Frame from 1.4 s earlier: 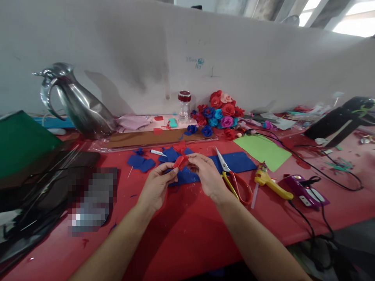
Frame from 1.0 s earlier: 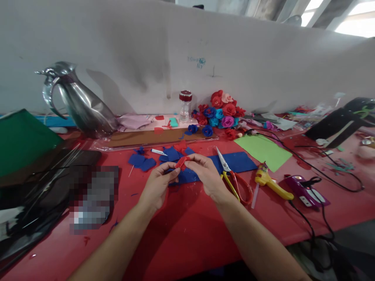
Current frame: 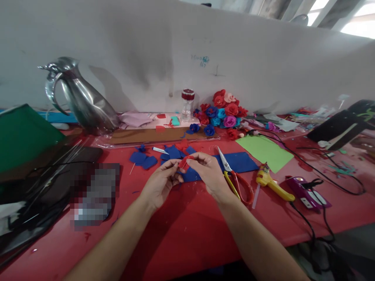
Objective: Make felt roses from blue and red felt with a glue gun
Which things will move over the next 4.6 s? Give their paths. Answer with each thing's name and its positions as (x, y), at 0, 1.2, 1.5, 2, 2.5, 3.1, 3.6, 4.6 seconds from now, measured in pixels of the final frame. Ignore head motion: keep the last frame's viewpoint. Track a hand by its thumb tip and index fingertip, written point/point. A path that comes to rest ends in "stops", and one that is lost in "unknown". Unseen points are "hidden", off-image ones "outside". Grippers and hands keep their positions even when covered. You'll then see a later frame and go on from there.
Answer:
left hand: (182, 166)/(181, 164) (184, 169)/(183, 170) (185, 169)/(184, 170) (185, 169)/(184, 171) (186, 169)/(184, 172) (185, 171)/(183, 172) (185, 169)/(185, 170) (181, 166)/(177, 167)

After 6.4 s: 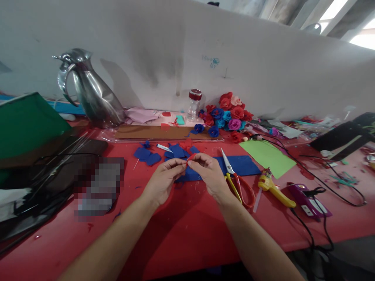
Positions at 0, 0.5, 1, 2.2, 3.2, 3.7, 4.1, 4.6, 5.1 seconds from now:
small red felt petal: (190, 158) (192, 158) (190, 157) (182, 154) (180, 154) (181, 155) (181, 158) (180, 158) (181, 154)
left hand: (188, 167)/(187, 167) (191, 168)/(190, 168) (185, 163)/(184, 169) (182, 159)/(179, 162) (185, 162)/(181, 161) (187, 162)/(183, 168) (186, 165)/(180, 167) (187, 165)/(183, 168) (187, 164)/(184, 166)
right hand: (188, 163)/(191, 163) (188, 161)/(191, 165) (186, 162)/(189, 165) (179, 171)/(181, 170) (180, 171)/(183, 171) (180, 173)/(182, 171) (180, 173)/(182, 173) (178, 173)/(177, 174) (179, 170)/(180, 172)

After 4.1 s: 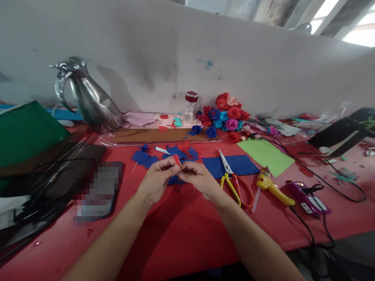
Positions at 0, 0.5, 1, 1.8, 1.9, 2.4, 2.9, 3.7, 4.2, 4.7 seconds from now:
small red felt petal: (177, 160) (177, 160) (178, 156) (186, 161) (185, 161) (175, 156) stops
left hand: (182, 168)/(177, 169) (183, 167)/(179, 171) (183, 166)/(181, 168) (190, 170)/(185, 172) (189, 169)/(185, 172) (183, 166)/(176, 168) (180, 164)/(174, 162) (172, 155)/(174, 156) (173, 160)/(172, 156) (181, 164)/(179, 162)
right hand: (177, 176)/(179, 176) (175, 175)/(175, 176) (176, 172)/(177, 174) (181, 165)/(185, 168) (181, 166)/(184, 169) (178, 167)/(179, 165) (179, 168)/(178, 170) stops

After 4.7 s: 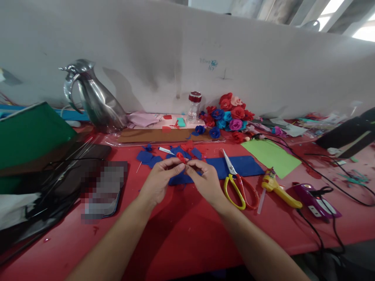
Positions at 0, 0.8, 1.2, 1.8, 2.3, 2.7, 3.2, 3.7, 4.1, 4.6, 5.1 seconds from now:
small red felt petal: (181, 158) (176, 164) (176, 165) (176, 164) (175, 163) (176, 164) (178, 161) stops
left hand: (185, 164)/(183, 162) (186, 170)/(183, 169) (186, 170)/(177, 171) (187, 171)/(178, 170) (186, 168)/(177, 171) (188, 169)/(184, 169) (188, 169)/(182, 170) (185, 166)/(181, 169) (184, 165)/(182, 167) (186, 167)/(179, 168) (185, 167)/(176, 169)

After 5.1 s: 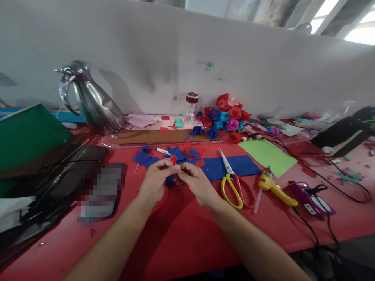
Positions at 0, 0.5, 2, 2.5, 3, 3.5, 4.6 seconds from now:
small red felt petal: (173, 160) (173, 163) (178, 163) (167, 157) (156, 167) (160, 172) (160, 167)
thin wooden toothpick: hidden hidden (180, 166) (175, 167) (202, 197) (229, 218) hidden
left hand: (182, 168)/(173, 170) (183, 167)/(175, 171) (180, 163)/(174, 165) (172, 156)/(167, 161) (164, 164)/(161, 169) (165, 171)/(167, 171) (165, 168)/(165, 168)
right hand: (175, 169)/(176, 173) (176, 168)/(176, 173) (179, 170)/(179, 174) (179, 173)/(179, 177) (194, 192)/(195, 206) (219, 211)/(215, 216) (212, 278)/(204, 273)

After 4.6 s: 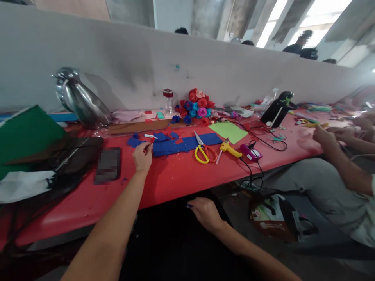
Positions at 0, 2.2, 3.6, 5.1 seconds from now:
small red felt petal: (148, 146) hidden (166, 148) (163, 157)
right hand: (190, 206)/(186, 207) (178, 154)/(178, 156) (168, 153)/(168, 154) (168, 155)/(168, 155)

